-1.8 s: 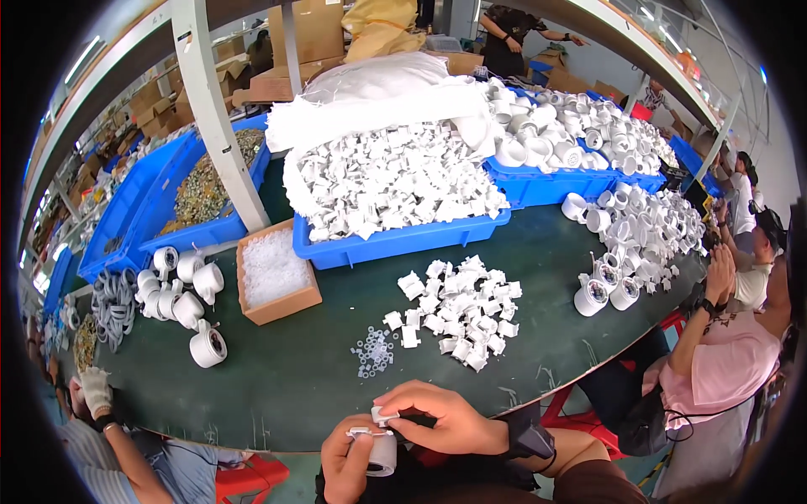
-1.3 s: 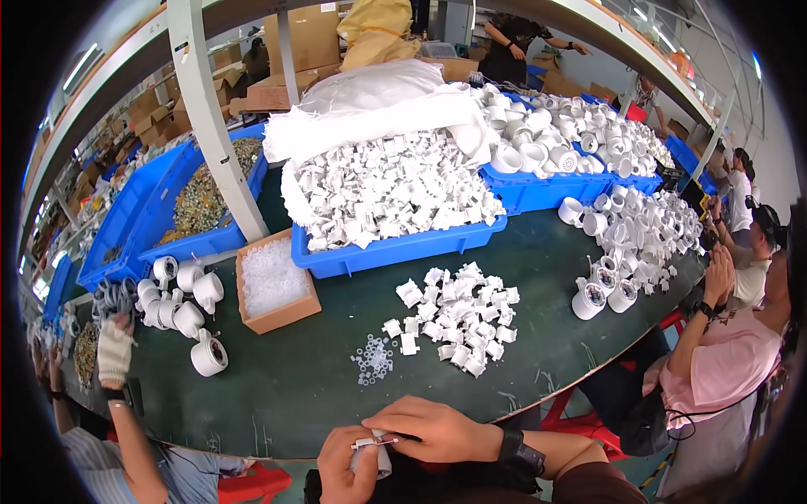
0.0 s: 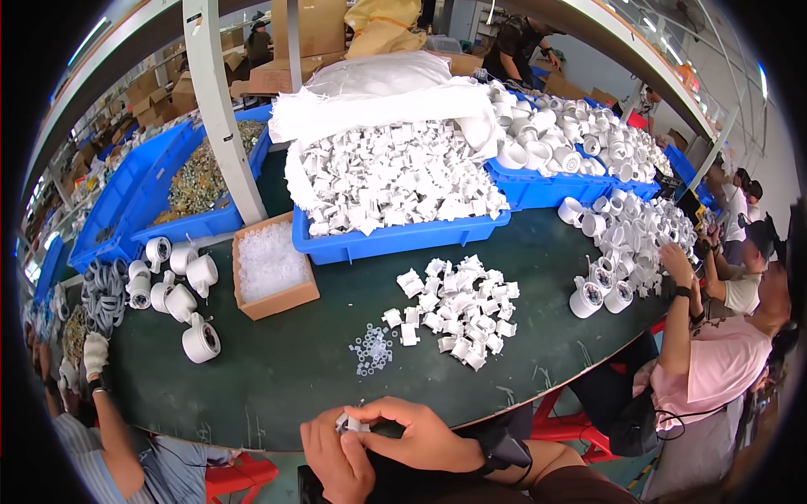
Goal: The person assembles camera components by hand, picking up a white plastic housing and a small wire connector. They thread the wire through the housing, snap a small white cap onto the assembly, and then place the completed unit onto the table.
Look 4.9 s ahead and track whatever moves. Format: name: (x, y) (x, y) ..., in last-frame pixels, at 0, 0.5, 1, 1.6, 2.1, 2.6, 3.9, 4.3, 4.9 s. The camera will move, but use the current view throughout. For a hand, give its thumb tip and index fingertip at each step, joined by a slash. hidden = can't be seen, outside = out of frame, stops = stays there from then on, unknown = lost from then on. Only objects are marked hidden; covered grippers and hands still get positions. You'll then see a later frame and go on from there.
small white plastic cap: (357, 423) (355, 423) (365, 411) (365, 416) (361, 418) (362, 414) (336, 420) (353, 418) (380, 419)
left hand: (348, 432)/(349, 418) (346, 432)/(346, 415) (359, 426)/(353, 397) (358, 428)/(356, 404) (347, 422)/(349, 406) (355, 425)/(354, 404) (334, 427)/(342, 415) (349, 426)/(344, 410) (379, 429)/(374, 411)
right hand: (358, 440)/(348, 410) (357, 439)/(349, 411) (368, 428)/(358, 397) (369, 434)/(360, 403) (364, 437)/(355, 406) (366, 431)/(357, 404) (360, 426)/(353, 421) (387, 398)/(380, 393) (404, 366)/(403, 362)

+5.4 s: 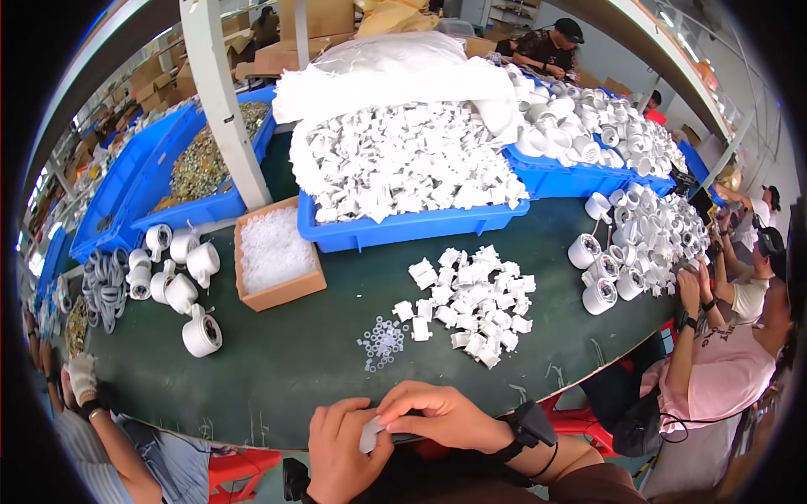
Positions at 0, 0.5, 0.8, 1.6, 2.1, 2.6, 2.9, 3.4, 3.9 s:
white camera housing: (369, 437) (364, 431) (353, 437) (239, 355) (210, 320) stops
white camera housing: (584, 251) (584, 251) (584, 251) (584, 251) (584, 251) (564, 255) (538, 278) (533, 277) (581, 249)
white camera housing: (599, 296) (599, 296) (599, 296) (599, 296) (599, 296) (586, 312) (561, 339) (558, 337) (575, 336)
white camera housing: (603, 270) (603, 270) (603, 270) (603, 270) (603, 270) (580, 279) (576, 285) (569, 294) (560, 305)
white camera housing: (629, 285) (629, 285) (629, 285) (629, 285) (620, 279) (609, 273) (587, 283) (584, 283) hidden
left hand: (383, 431)/(375, 416) (377, 426)/(370, 408) (368, 423)/(358, 415) (243, 387)/(220, 362) (295, 400)/(273, 374) (296, 399)/(277, 376) (294, 398)/(275, 376) (310, 394)/(289, 377) (312, 398)/(294, 381)
right hand: (393, 427)/(382, 420) (370, 421)/(373, 416) (370, 418)/(364, 415) (481, 349)/(486, 333) (585, 258)/(602, 234) (550, 278)/(562, 243) (523, 306)/(532, 269) (508, 301)/(530, 260) (572, 263)/(564, 229)

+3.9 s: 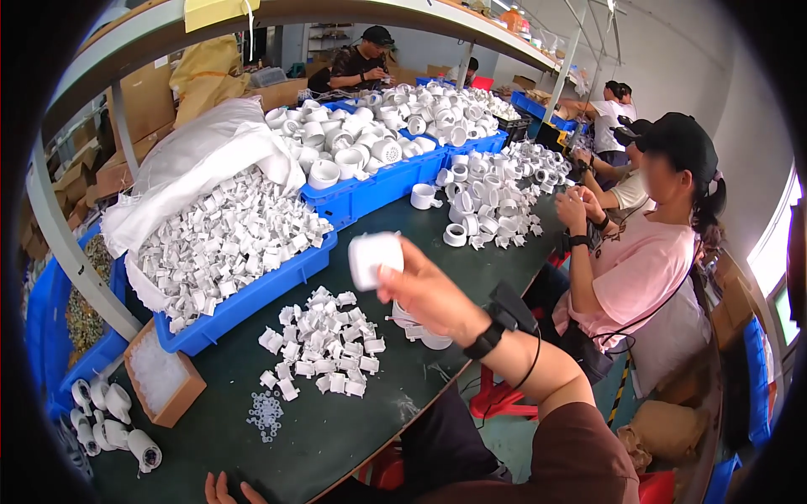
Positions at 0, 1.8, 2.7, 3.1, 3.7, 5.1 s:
white camera housing: (376, 260) (292, 490) (276, 497) (272, 497) (272, 496) (264, 484)
small white plastic cap: hidden (291, 385) (291, 385) (291, 385) (307, 400) (294, 467)
left hand: (243, 483)/(223, 475) (309, 480)/(300, 474) (293, 480)/(289, 475) (290, 481)/(282, 476) (284, 482)/(282, 477) (287, 481)/(270, 459)
right hand: (378, 275)/(368, 244) (322, 458)/(316, 457) (297, 406)/(289, 402) (310, 393)/(299, 388) (321, 399)/(300, 398) (308, 477)/(274, 456)

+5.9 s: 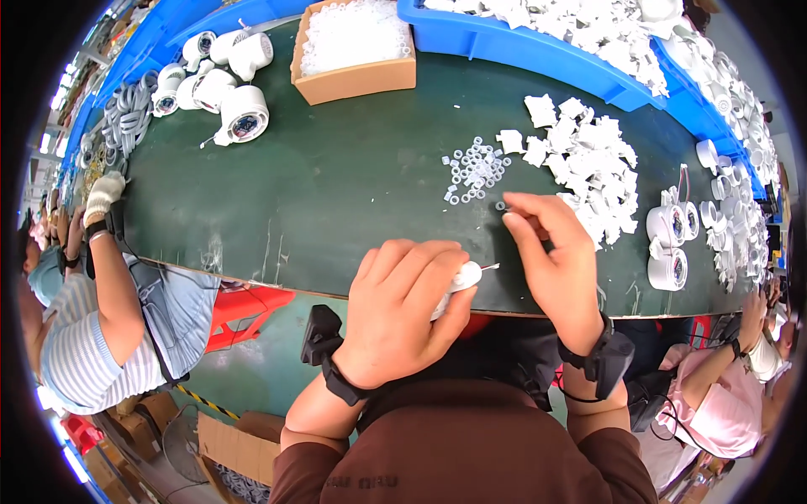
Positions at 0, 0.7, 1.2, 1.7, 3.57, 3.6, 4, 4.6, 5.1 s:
white camera housing: (448, 295) (435, 293) (426, 293) (317, 214) (166, 125) (166, 125) (166, 125) hidden hidden
white camera housing: (667, 268) (667, 268) (667, 268) (667, 268) (466, 294) (468, 294) (466, 303) (459, 294) (466, 278)
small white plastic cap: hidden hidden hidden hidden hidden hidden (589, 236) (524, 289) (480, 274)
small translucent ring: (501, 205) (455, 266) (456, 267) hidden hidden hidden hidden hidden hidden
left hand: (460, 287)/(462, 258) (442, 286)/(446, 257) (443, 281)/(444, 265) (320, 222)/(292, 168) (470, 281)/(475, 263) (472, 281)/(478, 264) (476, 287)/(476, 276) (468, 275)/(472, 258) (466, 289)/(468, 244)
right hand: (513, 220)/(509, 201) (469, 275)/(455, 258) (465, 261)/(455, 254) (480, 281)/(478, 259) (487, 283)/(488, 270) (489, 284)/(489, 270) (587, 254)/(601, 232) (522, 311)/(521, 261) (475, 301)/(480, 251)

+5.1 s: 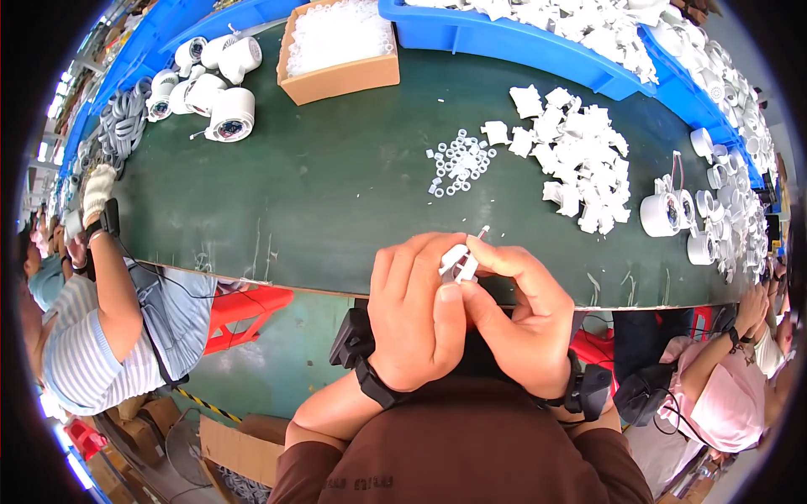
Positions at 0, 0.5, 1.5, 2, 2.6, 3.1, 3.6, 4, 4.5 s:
white camera housing: (450, 270) (433, 297) (428, 288) (433, 285) (415, 287) (232, 163) stops
white camera housing: (661, 214) (661, 214) (661, 214) (661, 214) (661, 214) (656, 213) (500, 278) (453, 290) (452, 291)
small white plastic cap: (467, 266) (447, 266) (447, 264) (441, 265) (434, 261) hidden hidden hidden hidden
small translucent ring: hidden hidden (468, 253) (443, 256) (441, 259) hidden hidden hidden hidden
left hand: (451, 281)/(454, 235) (459, 277)/(450, 244) (441, 279)/(436, 248) (439, 277)/(438, 250) (429, 273)/(423, 264) (382, 240)/(317, 172) (499, 318)/(488, 235) (469, 291)/(470, 248) (461, 277)/(466, 262)
right hand: (463, 294)/(465, 243) (480, 270)/(472, 249) (479, 262)/(474, 244) (452, 261)/(446, 251) (450, 259)/(436, 248) (647, 216)/(679, 198) (485, 311)/(520, 245) (483, 318)/(491, 250) (484, 282)/(488, 268)

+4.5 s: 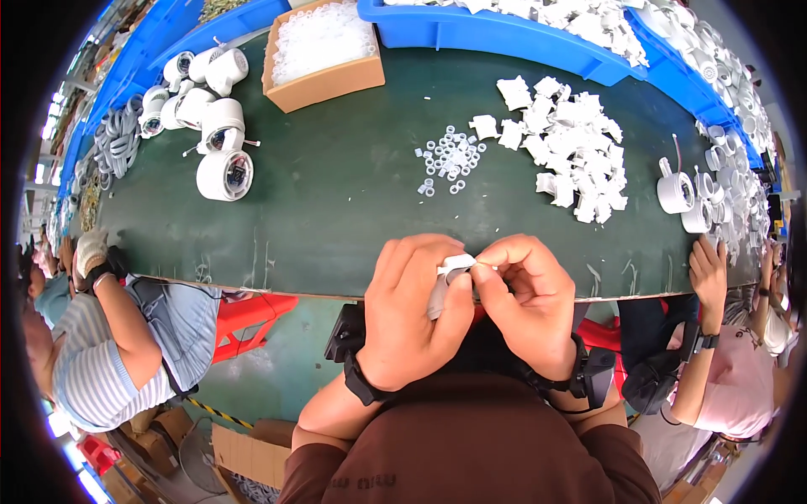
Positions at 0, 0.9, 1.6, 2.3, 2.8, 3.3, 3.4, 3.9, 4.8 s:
white camera housing: (445, 290) (438, 302) (386, 279) (398, 263) (399, 268) (400, 274) (394, 281) (385, 290) (409, 286)
small white plastic cap: hidden (580, 192) (477, 250) (427, 255) (424, 261) (420, 263) (410, 267) (401, 259) (435, 261)
left hand: (454, 276)/(457, 260) (453, 283)/(453, 270) (405, 257)/(404, 244) (418, 280)/(412, 231) (421, 278)/(415, 237) (415, 283)/(417, 243) (415, 284)/(412, 247) (404, 270)/(399, 246) (429, 275)/(428, 244)
right hand: (477, 279)/(480, 265) (579, 204)/(586, 173) (479, 269)/(466, 224) (430, 286)/(425, 236) (428, 293)/(423, 243) (422, 296)/(424, 250) (415, 293)/(417, 241) (432, 271)/(426, 256) (461, 258)/(447, 240)

